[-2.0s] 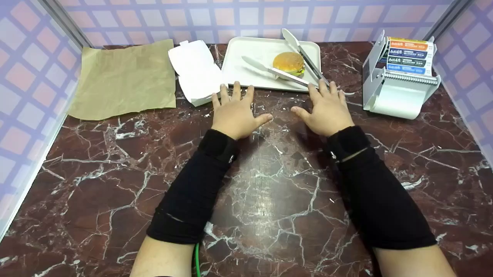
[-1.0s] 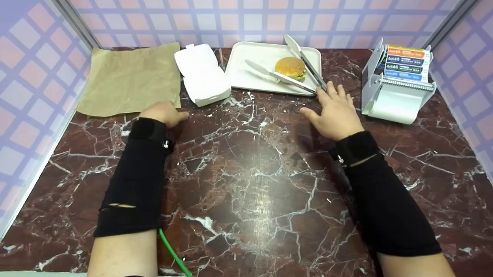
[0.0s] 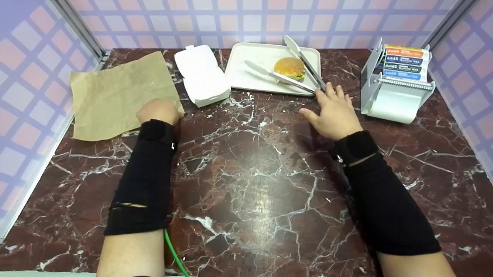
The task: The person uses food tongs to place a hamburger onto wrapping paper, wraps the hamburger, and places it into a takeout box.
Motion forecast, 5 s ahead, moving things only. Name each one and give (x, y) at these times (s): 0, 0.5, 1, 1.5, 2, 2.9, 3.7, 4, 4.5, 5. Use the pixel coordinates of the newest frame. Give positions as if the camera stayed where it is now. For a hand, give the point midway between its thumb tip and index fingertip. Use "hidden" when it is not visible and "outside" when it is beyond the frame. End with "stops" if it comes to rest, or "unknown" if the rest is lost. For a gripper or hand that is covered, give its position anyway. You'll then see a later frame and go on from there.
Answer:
brown wrapping paper: (125, 95) (121, 98) (192, 111) (272, 126) (285, 151) (282, 151) stops
metal tongs with white tips: (297, 73) (297, 73) (297, 73) (297, 73) (297, 73) (297, 73) (294, 70) (296, 70) (312, 59) (321, 80)
left hand: (175, 110) (159, 100) unknown

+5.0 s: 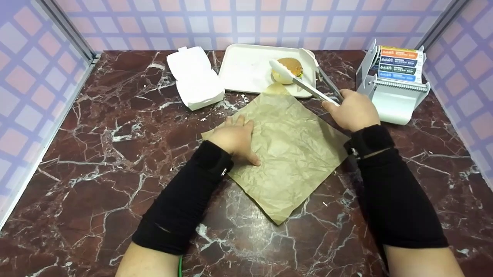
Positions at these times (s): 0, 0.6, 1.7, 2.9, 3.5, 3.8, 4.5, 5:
brown wrapping paper: (277, 152) (275, 148) (273, 138) stops
metal tongs with white tips: (317, 82) (315, 88) (318, 117) (318, 118) (316, 69) (311, 61) (303, 69) (304, 75)
hamburger: (287, 71) (288, 71) (270, 114) (274, 128) stops
right hand: (327, 95) (326, 103) (342, 119) (339, 120) (325, 89) (320, 80) (313, 77) (312, 84)

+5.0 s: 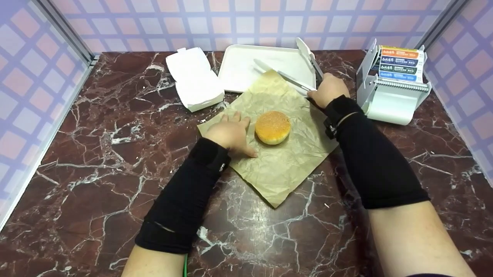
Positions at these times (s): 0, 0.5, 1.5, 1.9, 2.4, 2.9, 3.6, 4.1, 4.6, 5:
brown wrapping paper: (273, 139) (273, 139) (275, 143) (275, 143) (275, 148) (277, 150) stops
right hand: (313, 84) (311, 82) (289, 82) (282, 83) (281, 92) (286, 101) (288, 123) (289, 132) (291, 143) (281, 129)

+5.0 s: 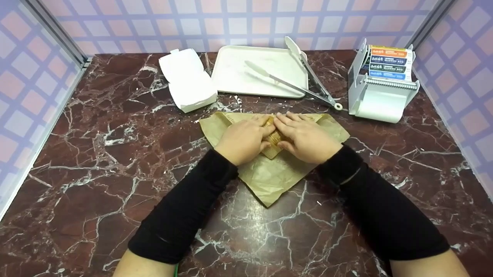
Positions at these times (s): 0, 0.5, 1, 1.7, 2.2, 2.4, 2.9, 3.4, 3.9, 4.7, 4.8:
brown wrapping paper: (271, 151) (271, 151) (271, 153) (268, 140) (268, 139) (269, 138) (272, 137) (273, 136) (274, 136) (270, 136) (269, 136)
left hand: (271, 132) (272, 133) (271, 127) (258, 118) (263, 129) (264, 127) (267, 126) (264, 135) (264, 132) (268, 119) (267, 116)
right hand: (273, 129) (273, 131) (275, 136) (278, 170) (275, 158) (278, 152) (282, 138) (285, 127) (287, 126) (272, 137) (271, 137)

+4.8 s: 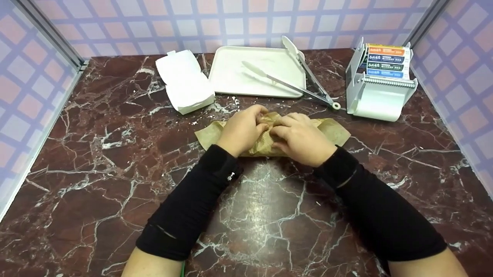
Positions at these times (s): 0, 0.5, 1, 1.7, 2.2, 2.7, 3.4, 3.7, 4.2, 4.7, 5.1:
brown wrapping paper: (267, 137) (269, 136) (268, 137) (264, 137) (262, 136) (261, 136) (261, 136) (261, 136) (260, 134) (258, 132) (258, 131)
left hand: (265, 117) (263, 131) (262, 131) (252, 124) (244, 125) (236, 114) (210, 126) (206, 125) (209, 119) (212, 113) (215, 96)
right hand: (269, 137) (268, 136) (262, 135) (258, 132) (257, 131) (257, 135) (260, 138) (259, 136) (258, 132) (256, 129) unknown

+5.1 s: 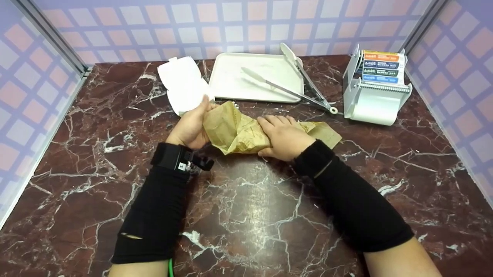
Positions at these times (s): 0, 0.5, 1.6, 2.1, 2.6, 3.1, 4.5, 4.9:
brown wrapping paper: (257, 135) (256, 133) (260, 135) (266, 134) (274, 133) (276, 132) (279, 140) (278, 141)
left hand: (215, 101) (219, 99) (256, 113) (261, 113) (262, 119) (263, 120) (275, 129) (271, 130)

